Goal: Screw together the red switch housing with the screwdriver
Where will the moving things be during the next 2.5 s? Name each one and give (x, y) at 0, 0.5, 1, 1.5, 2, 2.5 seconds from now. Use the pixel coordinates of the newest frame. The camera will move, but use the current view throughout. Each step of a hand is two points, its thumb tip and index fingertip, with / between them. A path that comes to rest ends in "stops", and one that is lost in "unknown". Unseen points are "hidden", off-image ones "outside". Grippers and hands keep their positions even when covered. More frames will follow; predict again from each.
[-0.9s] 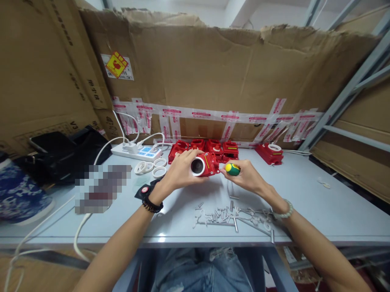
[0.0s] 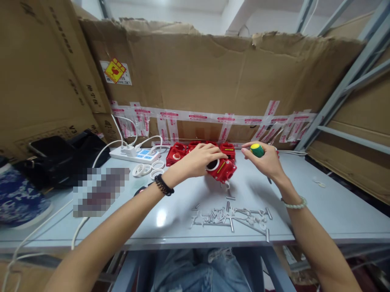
red switch housing with white ring: (221, 168) (234, 187) (234, 189) (232, 182) (228, 181) (238, 178)
green and yellow screwdriver: (258, 151) (257, 152) (252, 155) (245, 187) (232, 188) (241, 185)
left hand: (212, 169)/(227, 160) (234, 178)/(244, 183) (233, 177)/(246, 180) (208, 187)/(213, 185) (201, 182)/(205, 180) (201, 183)/(204, 181)
right hand: (242, 150)/(242, 149) (243, 152)/(243, 152) (239, 156)/(239, 157) (236, 193)/(228, 178) (229, 195)/(223, 184) (238, 192)/(233, 182)

